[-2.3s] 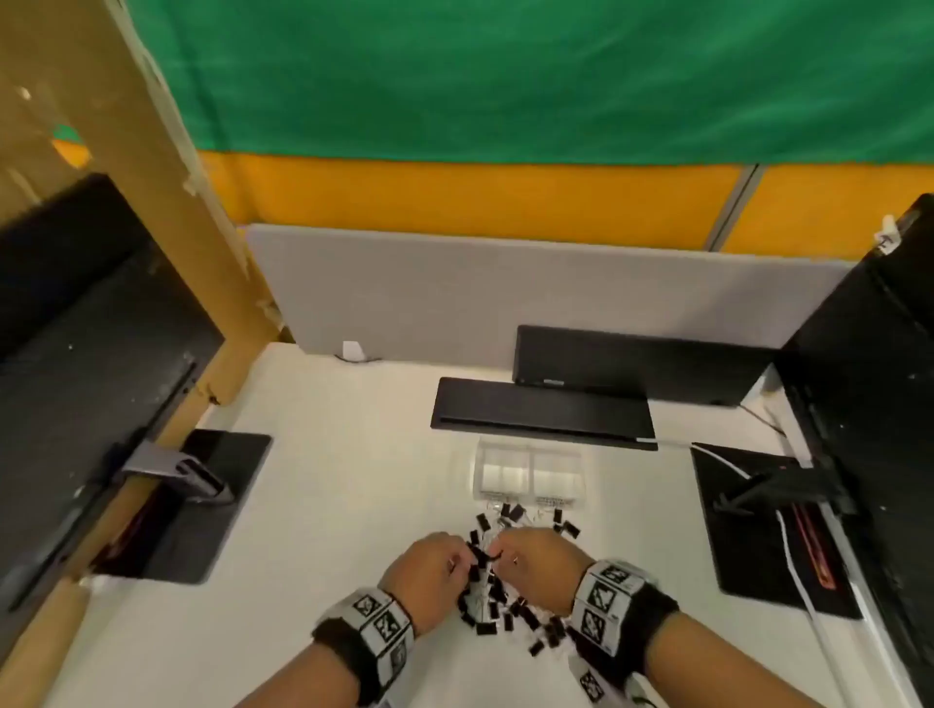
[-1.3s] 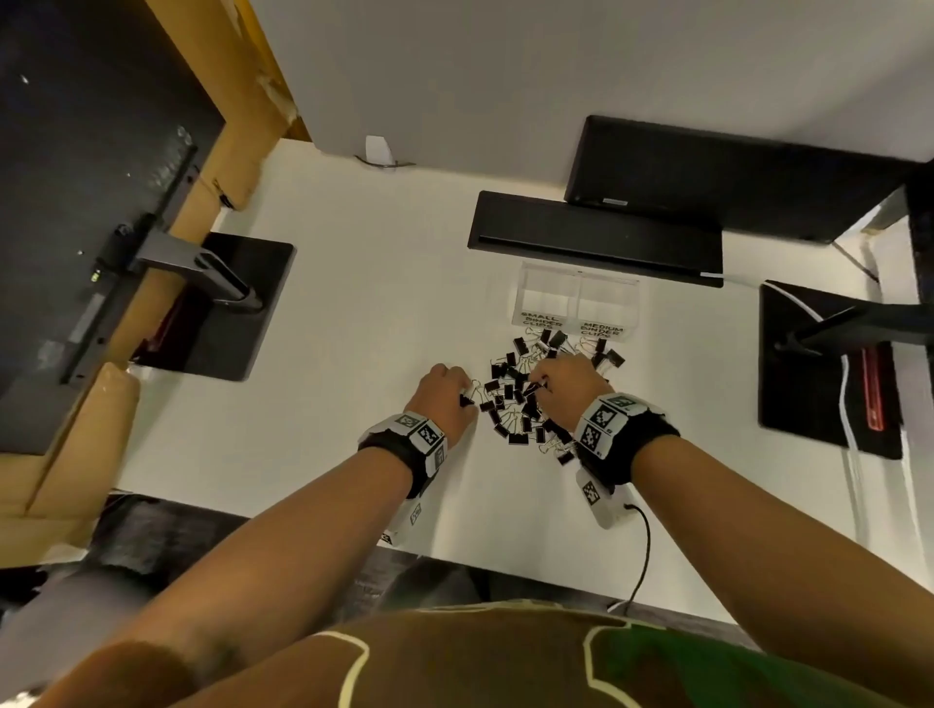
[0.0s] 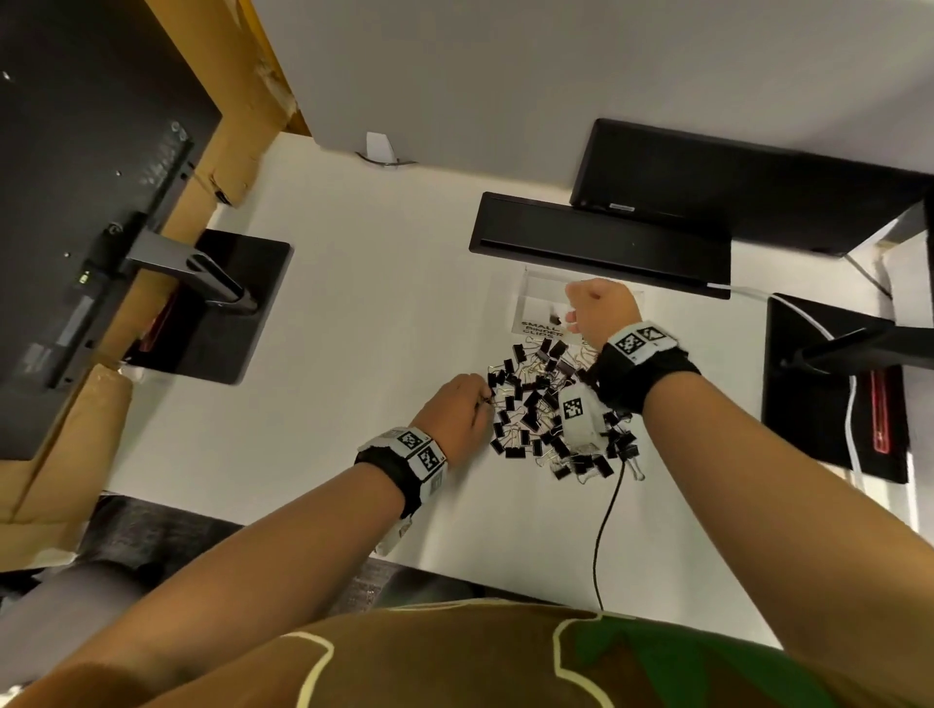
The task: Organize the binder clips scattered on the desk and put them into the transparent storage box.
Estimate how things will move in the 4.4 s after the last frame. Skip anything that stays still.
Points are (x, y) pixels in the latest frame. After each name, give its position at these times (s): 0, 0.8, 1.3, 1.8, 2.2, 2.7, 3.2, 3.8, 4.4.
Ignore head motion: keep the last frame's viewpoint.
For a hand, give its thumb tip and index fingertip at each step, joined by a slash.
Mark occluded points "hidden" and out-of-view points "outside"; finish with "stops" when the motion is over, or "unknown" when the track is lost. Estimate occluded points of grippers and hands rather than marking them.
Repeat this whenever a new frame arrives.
small black binder clip: hidden hidden hidden (518, 380) (527, 366) (523, 375) (533, 340) (546, 292) (546, 292)
left hand: (484, 399)/(488, 397) (515, 310)/(524, 306) (485, 388)/(495, 373) (476, 390)/(489, 384) (482, 381)/(486, 378) (477, 401)/(491, 386) (487, 399)/(489, 388) (484, 373)/(484, 379) (522, 300)/(538, 296)
right hand: (573, 287)/(564, 297) (533, 379)/(527, 377) (531, 360)/(533, 364) (523, 379)/(523, 374) (544, 369)/(538, 380) (519, 388)/(524, 366) (547, 366)/(537, 375) (535, 343)/(519, 323) (539, 370)/(532, 369)

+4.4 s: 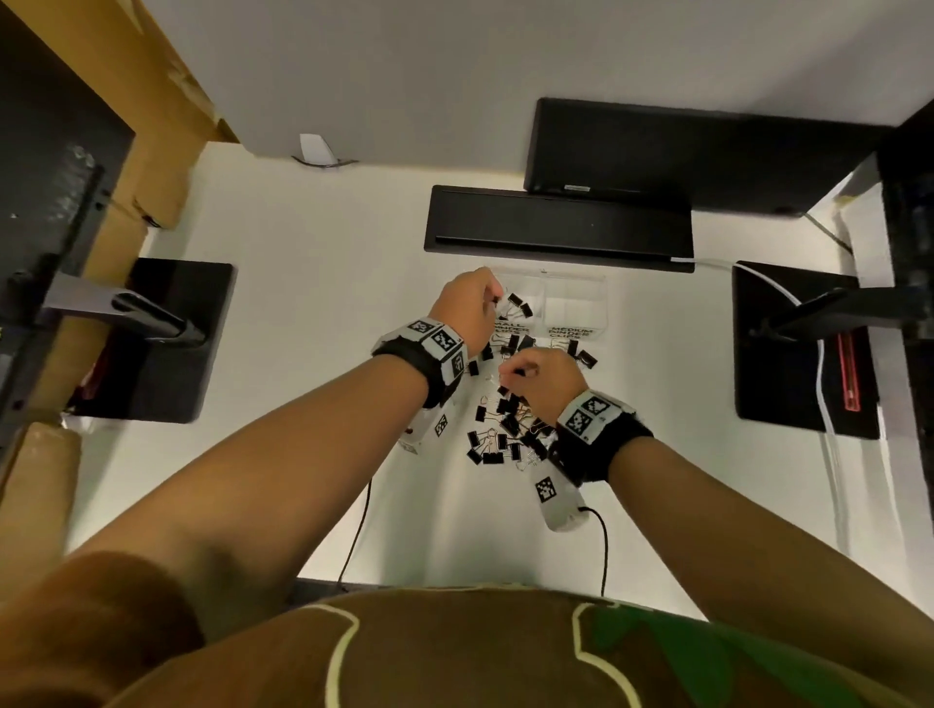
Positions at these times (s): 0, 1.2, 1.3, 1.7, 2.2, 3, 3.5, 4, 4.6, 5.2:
small black binder clip: hidden (449, 386) (454, 390) (461, 393) (470, 369) (486, 324) hidden hidden hidden hidden
small black binder clip: hidden (504, 403) (504, 394) (502, 396) (526, 320) hidden hidden hidden hidden hidden
left hand: (482, 301)/(497, 294) (445, 386)/(451, 375) (444, 388)/(452, 381) (460, 395)/(461, 382) (480, 419)/(484, 397) (498, 321)/(495, 314) (501, 340)/(510, 325) (477, 460)/(475, 434) (467, 411)/(467, 389) (464, 396)/(459, 392)
right hand: (507, 371)/(500, 370) (506, 401)/(501, 394) (511, 393)/(508, 384) (508, 397)/(505, 382) (529, 322)/(529, 327) (531, 412)/(508, 402) (550, 390)/(533, 376) (515, 453)/(515, 444) (514, 436)/(511, 418) (545, 283)/(544, 299)

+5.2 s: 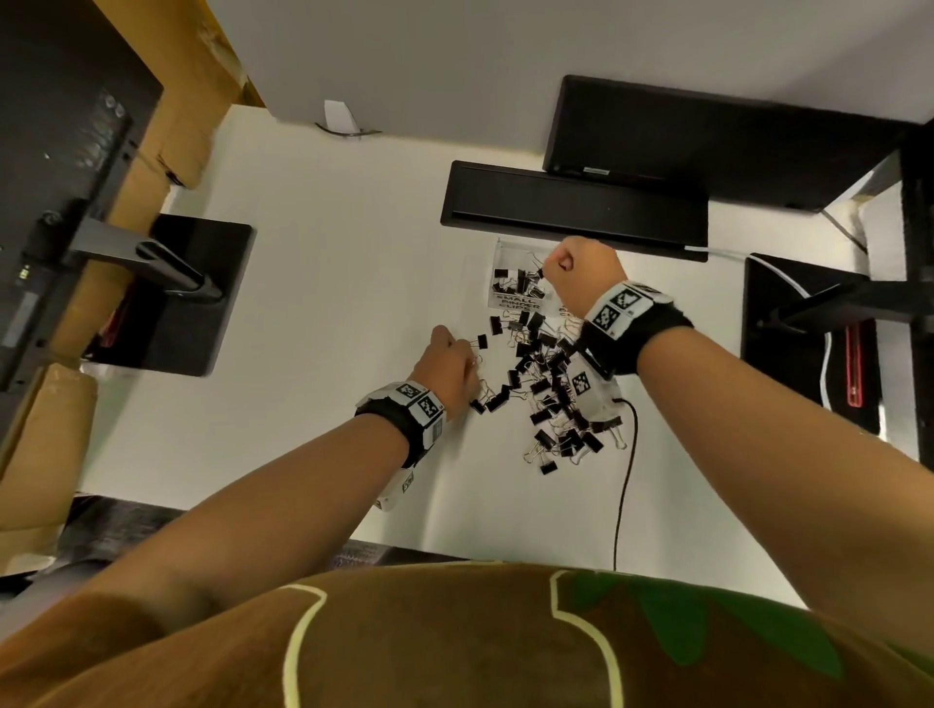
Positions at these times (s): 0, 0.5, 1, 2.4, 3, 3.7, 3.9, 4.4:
small black binder clip: hidden hidden hidden hidden (541, 365) (545, 335) (538, 322) hidden
left hand: (472, 368)/(467, 364) (472, 364)/(482, 332) (481, 352)/(479, 347) (517, 353)/(529, 346) (513, 361)/(530, 346) (490, 327)/(509, 338) (496, 338)/(512, 351) (466, 401)/(470, 396)
right hand: (559, 258)/(558, 273) (527, 326)/(511, 320) (529, 347)/(517, 342) (562, 267)/(541, 263) (547, 371)/(545, 364) (560, 336)/(547, 330) (552, 322)/(537, 320) (535, 299)/(519, 300)

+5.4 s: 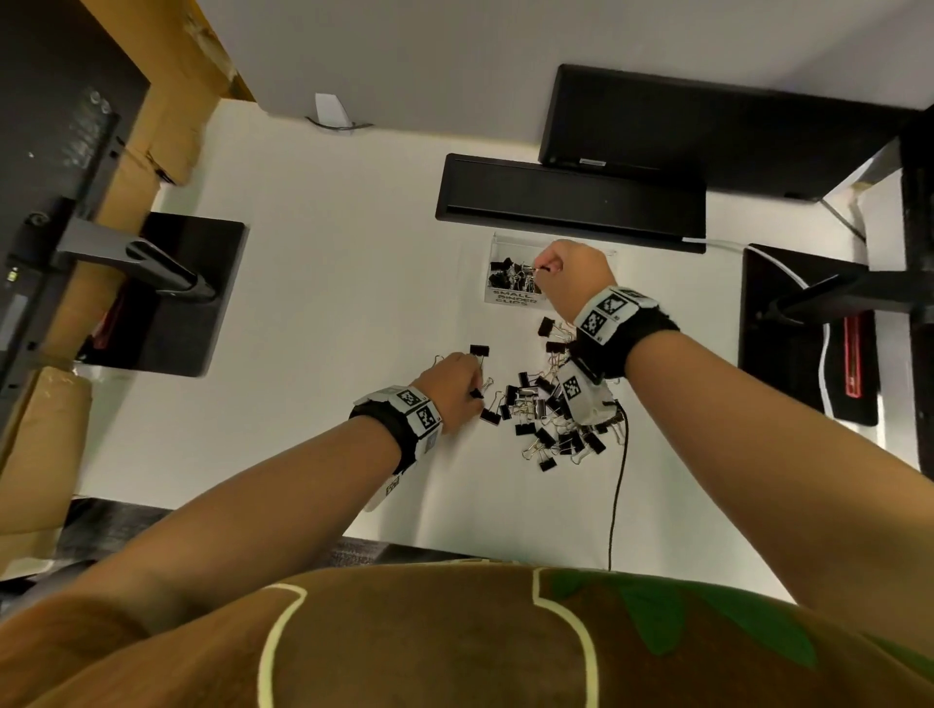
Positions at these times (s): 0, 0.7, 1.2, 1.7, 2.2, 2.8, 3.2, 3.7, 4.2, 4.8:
small black binder clip: (476, 393) (517, 269) hidden hidden hidden hidden hidden hidden hidden hidden
small black binder clip: hidden hidden hidden hidden hidden hidden (614, 416) (599, 398) (585, 380) (541, 263)
left hand: (481, 399)/(476, 387) (520, 264)/(524, 260) (524, 346)/(527, 342) (501, 401)/(506, 387) (504, 369)/(502, 390) (546, 463)/(555, 444) (540, 456)/(538, 437) (553, 434)/(548, 424) (531, 254)/(530, 252) (496, 342)/(507, 342)
right hand: (547, 266)/(537, 262) (543, 414)/(531, 424) (553, 394)/(543, 394) (568, 410)/(560, 411) (560, 436)/(556, 428) (608, 433)/(601, 426) (635, 414)/(617, 411) (583, 430)/(590, 427) (585, 386)/(588, 382) (554, 263)/(533, 252)

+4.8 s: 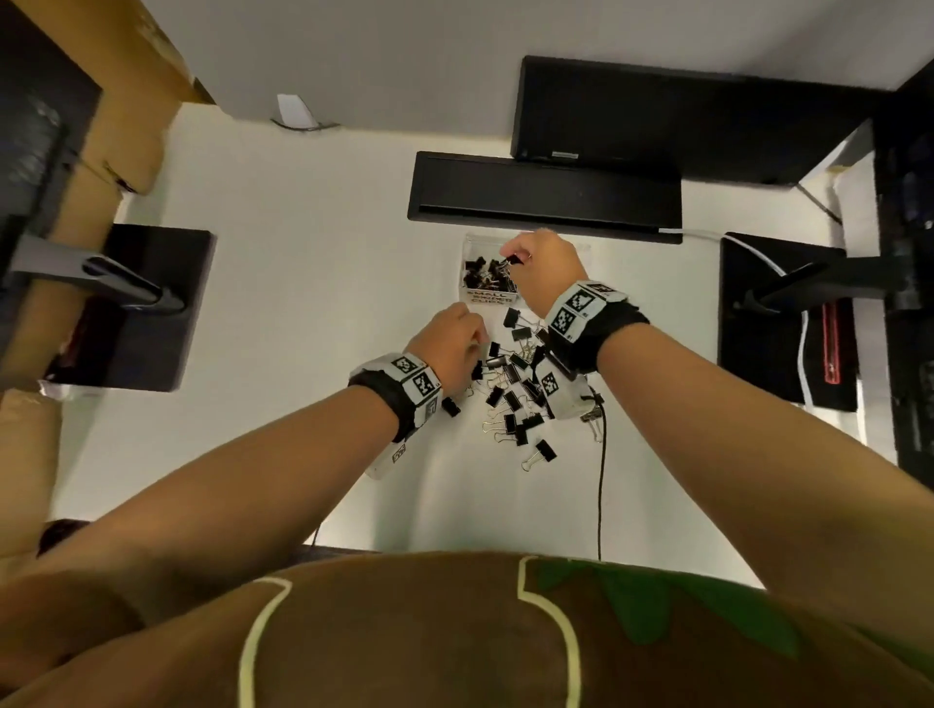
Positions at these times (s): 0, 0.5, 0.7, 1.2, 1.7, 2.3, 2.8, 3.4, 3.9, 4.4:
left hand: (471, 344)/(482, 343) (480, 379)/(484, 357) (476, 392)/(473, 374) (482, 353)/(498, 338) (476, 345)/(480, 330) (541, 414)/(531, 403) (545, 395)/(558, 383) (530, 395)/(530, 376) (524, 392)/(527, 370) (504, 368)/(502, 364)
right hand: (526, 261)/(504, 250) (512, 365)/(505, 354) (518, 384)/(516, 376) (566, 385)/(563, 384) (565, 382)/(566, 377) (609, 399)/(604, 395) (575, 416)/(571, 403) (540, 425)/(541, 415) (573, 380)/(570, 380) (531, 265)/(509, 248)

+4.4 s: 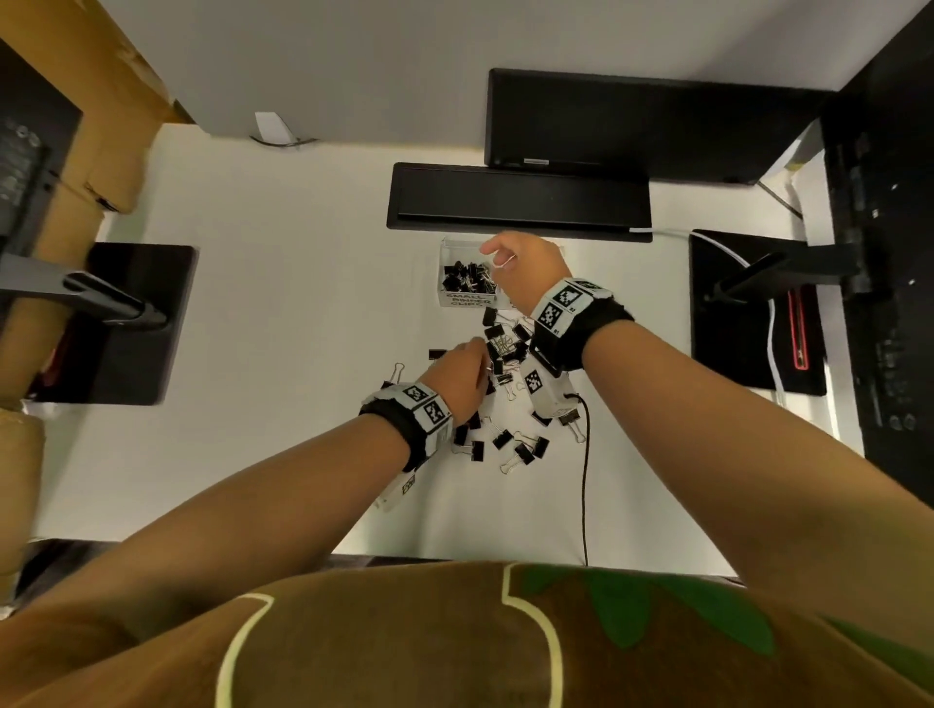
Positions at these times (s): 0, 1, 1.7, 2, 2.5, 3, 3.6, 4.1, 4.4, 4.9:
small black binder clip: hidden (555, 391) (541, 382) (540, 388) (523, 315) hidden hidden hidden hidden hidden
left hand: (484, 367)/(483, 364) (514, 335)/(516, 330) (485, 397)/(483, 378) (488, 398)/(509, 381) (476, 414)/(491, 392) (460, 355)/(471, 349) (459, 267)/(469, 259) (510, 364)/(529, 342) (518, 374)/(524, 351) (492, 385)/(498, 366)
right hand: (506, 266)/(484, 251) (554, 394)/(556, 386) (544, 386)/(543, 375) (540, 395)/(541, 382) (520, 319)/(517, 313) (493, 253)/(466, 250) (572, 384)/(569, 372) (560, 374)/(559, 358) (570, 363)/(574, 362) (542, 347)/(547, 349)

